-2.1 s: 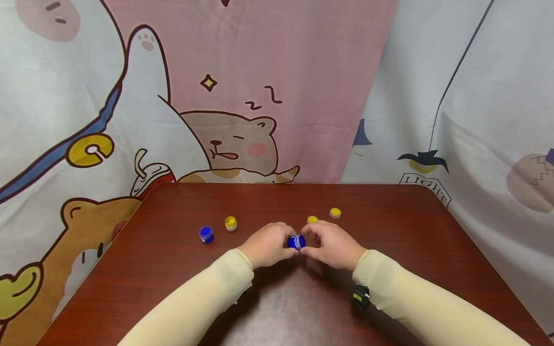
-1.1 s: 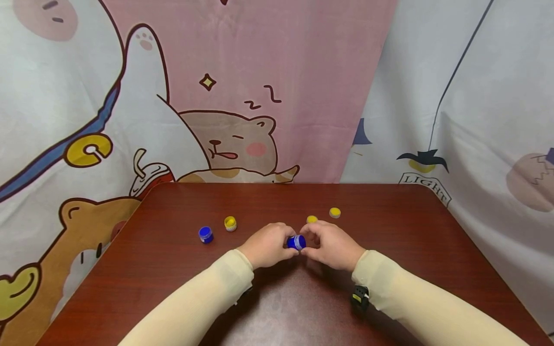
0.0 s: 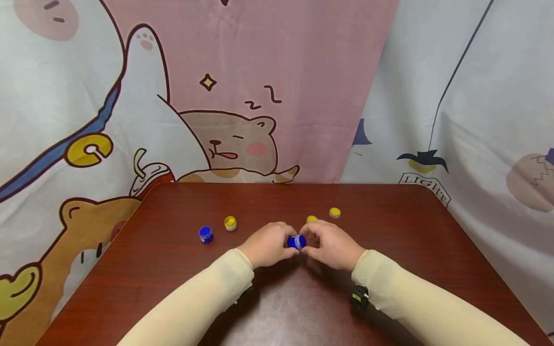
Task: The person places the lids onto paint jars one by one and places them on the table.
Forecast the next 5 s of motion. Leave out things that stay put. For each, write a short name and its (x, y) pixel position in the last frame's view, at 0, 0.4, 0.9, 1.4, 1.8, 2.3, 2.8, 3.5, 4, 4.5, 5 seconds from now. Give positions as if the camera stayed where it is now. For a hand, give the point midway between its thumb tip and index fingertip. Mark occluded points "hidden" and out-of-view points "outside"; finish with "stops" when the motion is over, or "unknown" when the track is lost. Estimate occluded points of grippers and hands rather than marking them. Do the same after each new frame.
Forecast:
small blue paint jar: (292, 242) (292, 242) (293, 242) (293, 242) (293, 243) (292, 243) (291, 244) (291, 244) (292, 241) (274, 233) (240, 229)
blue jar lid: (300, 241) (301, 241) (301, 242) (301, 242) (302, 242) (301, 243) (299, 243) (298, 242) (298, 239) (278, 230) (242, 226)
left hand: (300, 248) (300, 248) (301, 248) (301, 248) (301, 249) (300, 250) (300, 250) (300, 248) (300, 245) (282, 237) (248, 232)
right hand: (305, 247) (305, 247) (305, 247) (305, 246) (305, 248) (305, 249) (303, 249) (302, 248) (303, 246) (326, 233) (356, 222)

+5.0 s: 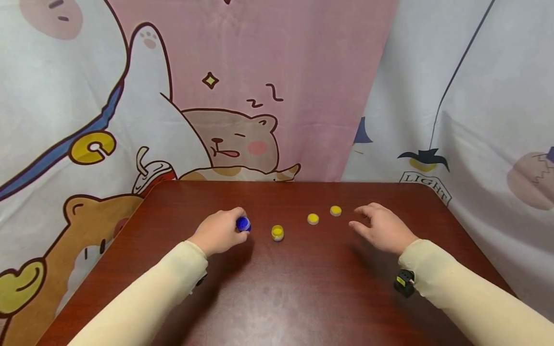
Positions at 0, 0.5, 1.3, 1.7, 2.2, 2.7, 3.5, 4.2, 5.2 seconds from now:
small blue paint jar: (241, 226) (230, 231) (229, 235) (229, 235) (229, 235) (229, 240) stops
blue jar lid: (243, 223) (230, 228) (229, 232) (230, 232) (230, 231) (229, 238) stops
left hand: (250, 229) (236, 233) (229, 238) (228, 239) (228, 239) (228, 216) (232, 214) (240, 224) (236, 225)

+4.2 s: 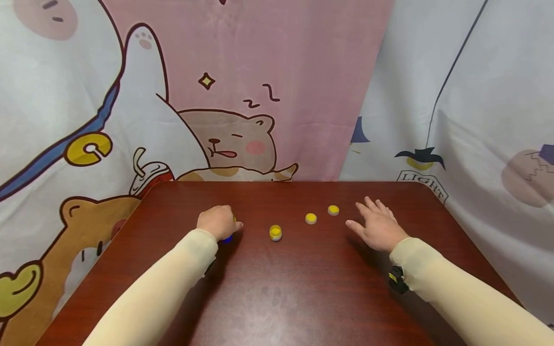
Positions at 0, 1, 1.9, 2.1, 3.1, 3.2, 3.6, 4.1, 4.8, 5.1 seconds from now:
right hand: (355, 215) (355, 216) (345, 213) (340, 210) (341, 216) stops

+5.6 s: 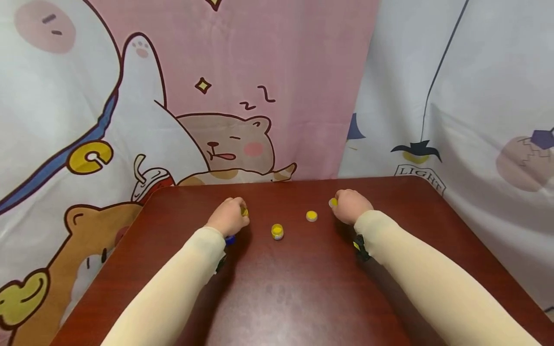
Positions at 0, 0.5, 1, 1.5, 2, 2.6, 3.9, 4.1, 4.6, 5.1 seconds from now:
small yellow paint jar: (244, 212) (264, 211) (281, 217) (288, 220) (288, 222) stops
yellow jar lid: (333, 203) (318, 205) (300, 213) (296, 215) (295, 218) (295, 221) stops
left hand: (249, 215) (270, 215) (287, 220) (295, 223) (296, 226) stops
right hand: (338, 205) (321, 208) (303, 217) (299, 219) (298, 224) stops

